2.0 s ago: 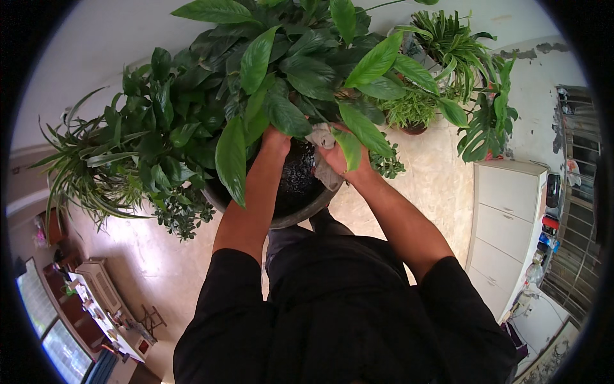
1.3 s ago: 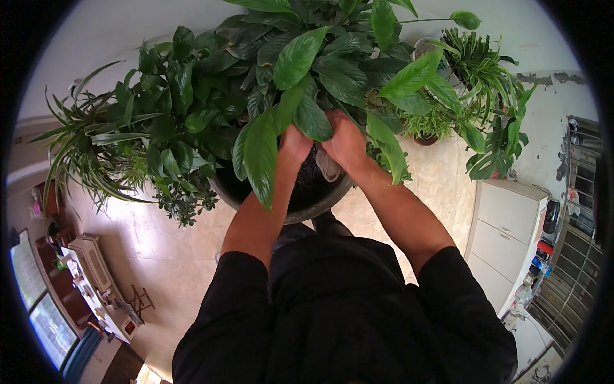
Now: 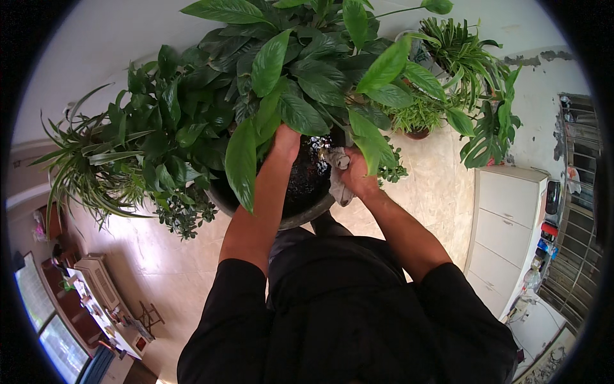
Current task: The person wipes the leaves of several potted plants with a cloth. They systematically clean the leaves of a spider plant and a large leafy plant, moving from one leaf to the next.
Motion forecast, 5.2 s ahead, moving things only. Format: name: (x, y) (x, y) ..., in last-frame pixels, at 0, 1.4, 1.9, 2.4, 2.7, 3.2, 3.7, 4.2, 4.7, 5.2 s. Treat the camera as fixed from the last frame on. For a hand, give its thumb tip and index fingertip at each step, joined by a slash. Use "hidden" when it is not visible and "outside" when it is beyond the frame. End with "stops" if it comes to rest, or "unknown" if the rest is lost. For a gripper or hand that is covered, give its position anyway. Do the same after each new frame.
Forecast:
gray-beige cloth: (339, 175) (328, 155) (338, 170) (357, 165) (337, 169) (340, 173) (354, 166) (341, 139) (342, 144) (350, 152)
left hand: (292, 106)/(295, 98) (285, 104)/(293, 99) (288, 100)/(307, 95) (318, 120)/(325, 115) (314, 126)/(325, 121) (318, 121)/(319, 113) (336, 118)/(326, 108) (326, 114)/(327, 111) (316, 114)/(332, 110) (328, 116)/(343, 113)
right hand: (333, 162)/(336, 149) (323, 124)/(324, 115) (336, 144)/(338, 129) (356, 143)/(355, 121) (334, 167)/(335, 152) (337, 163)/(335, 151) (351, 153)/(359, 137) (339, 118)/(341, 98) (340, 131)/(343, 111) (344, 140)/(346, 123)

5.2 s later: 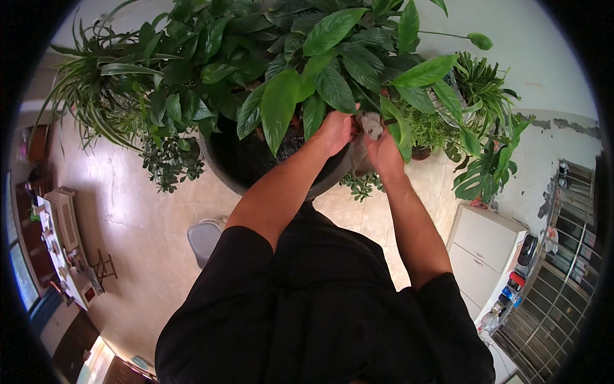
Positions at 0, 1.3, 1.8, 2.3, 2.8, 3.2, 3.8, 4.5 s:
gray-beige cloth: (365, 140) (401, 104) (400, 131) (373, 170) (350, 162) (351, 150) (349, 109) (350, 121)
left hand: (355, 101)/(367, 104) (346, 79)/(359, 87) (343, 82)/(353, 83) (345, 99)/(338, 86) (320, 90)/(321, 87) (343, 80)/(344, 74) (328, 83)/(330, 78) (332, 75)/(338, 73)
right hand: (363, 126)/(369, 114) (411, 88)/(411, 80) (409, 115)/(409, 108) (381, 148)/(385, 138) (351, 154)/(361, 136) (353, 143)/(362, 127) (351, 85)/(355, 70) (356, 105)/(354, 98)

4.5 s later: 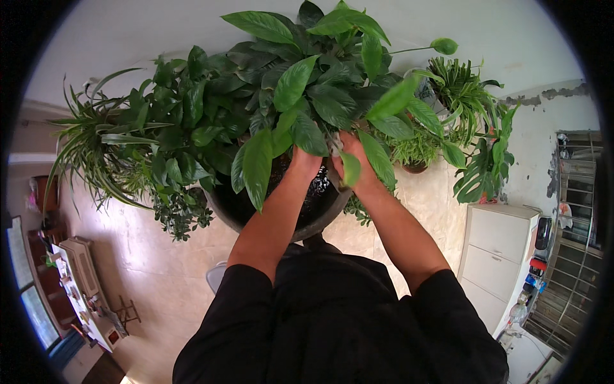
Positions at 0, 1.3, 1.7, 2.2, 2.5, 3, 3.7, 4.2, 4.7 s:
gray-beige cloth: (333, 158) (351, 200) (347, 202) (335, 202) (315, 177) (306, 156) (305, 150) (309, 162) (309, 171)
left hand: (307, 118)/(314, 114) (306, 128)/(322, 124) (305, 157)/(311, 142) (287, 125)/(294, 113) (295, 134)/(296, 116) (295, 140)/(293, 119) (282, 137)/(284, 125) (283, 139)/(286, 127) (280, 133)/(292, 121)
right hand: (335, 142)/(333, 135) (353, 191)/(357, 181) (346, 195)/(349, 182) (337, 198)/(340, 177) (317, 167)/(323, 151) (299, 125)/(303, 112) (300, 126)/(307, 113) (307, 147)/(313, 130) (307, 154)/(311, 139)

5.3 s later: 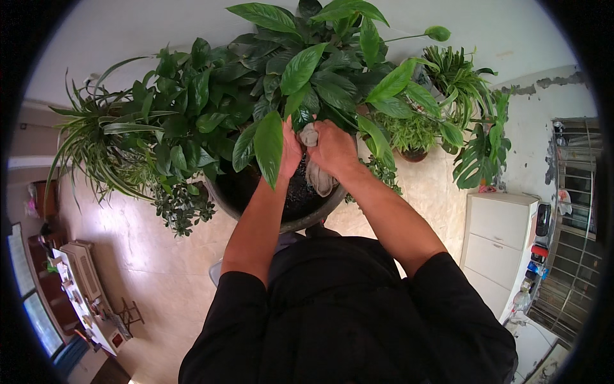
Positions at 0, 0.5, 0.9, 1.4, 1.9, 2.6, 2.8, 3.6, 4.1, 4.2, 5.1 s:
gray-beige cloth: (316, 160) (318, 162) (335, 177) (330, 172) (310, 147) (323, 133) (323, 132) (315, 123) (313, 121) (320, 134) (323, 142)
left hand: (279, 118)/(297, 109) (281, 115)/(300, 105) (292, 113)/(303, 104) (305, 117)/(303, 103) (294, 130)/(291, 110) (292, 95)/(299, 92) (297, 85)/(305, 87) (295, 100)/(301, 96) (291, 98)/(302, 96) (292, 99)/(305, 98) (292, 100)/(309, 97)
right hand: (312, 144)/(315, 126) (317, 148)/(320, 133) (338, 168)/(340, 153) (333, 165)/(334, 144) (307, 128)/(309, 113) (331, 112)/(332, 101) (330, 110)/(330, 100) (317, 103)/(321, 92) (318, 104)/(323, 93) (318, 115)/(323, 103) (325, 126)/(329, 112)

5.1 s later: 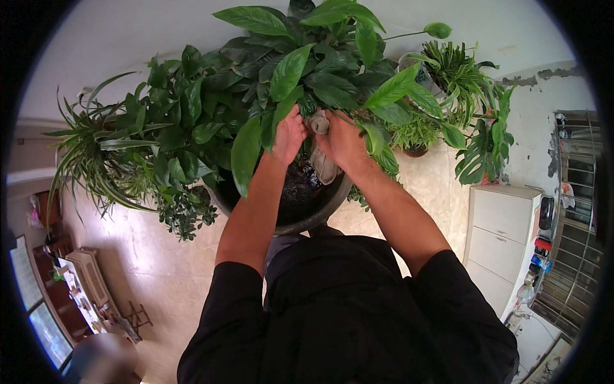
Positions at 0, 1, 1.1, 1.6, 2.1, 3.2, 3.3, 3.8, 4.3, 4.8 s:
gray-beige cloth: (321, 149) (314, 134) (316, 139) (324, 173) (348, 194) (279, 213) (261, 212) (273, 174) (271, 160) (274, 131)
left hand: (289, 105)/(306, 101) (287, 116)/(291, 108) (288, 117)/(291, 108) (292, 107)/(314, 104) (291, 142)/(296, 135) (265, 123)/(264, 106) (271, 122)/(269, 106) (274, 113)/(276, 106) (275, 98)/(281, 104) (278, 122)/(289, 113)
right hand: (323, 132)/(327, 117) (316, 112)/(321, 100) (315, 117)/(320, 106) (324, 158)/(327, 145) (345, 183)/(348, 170) (283, 207)/(283, 186) (261, 207)/(257, 183) (274, 153)/(278, 141) (278, 142)/(290, 129) (284, 117)/(296, 107)

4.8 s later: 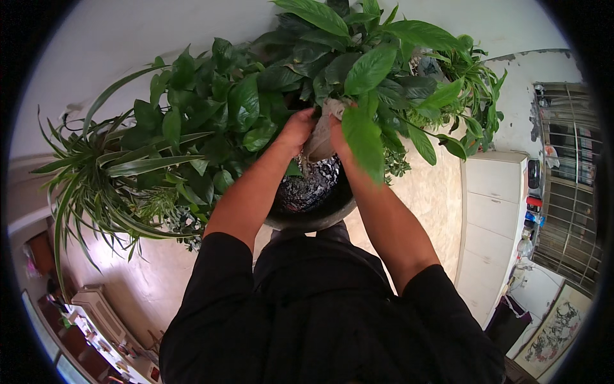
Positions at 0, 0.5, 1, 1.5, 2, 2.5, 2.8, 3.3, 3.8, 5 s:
gray-beige cloth: (323, 131) (331, 145) (328, 143) (328, 127) (329, 155) (337, 154) (335, 136) (335, 151) (326, 163) (331, 153)
left hand: (321, 121)/(327, 110) (318, 118)/(323, 111) (310, 106)/(320, 111) (308, 107)/(315, 112) (309, 106)/(320, 109) (309, 106)/(316, 108) (308, 105)/(313, 108) (306, 107)/(314, 111) (306, 109)/(316, 113) (318, 129)/(324, 120)
right hand: (334, 117)/(344, 106) (332, 125)/(338, 112) (329, 121)/(337, 105) (332, 108)/(342, 96) (331, 137)/(336, 125) (342, 127)/(342, 118) (340, 119)/(347, 109) (339, 127)/(345, 116) (324, 144)/(325, 134) (335, 148)/(343, 130)

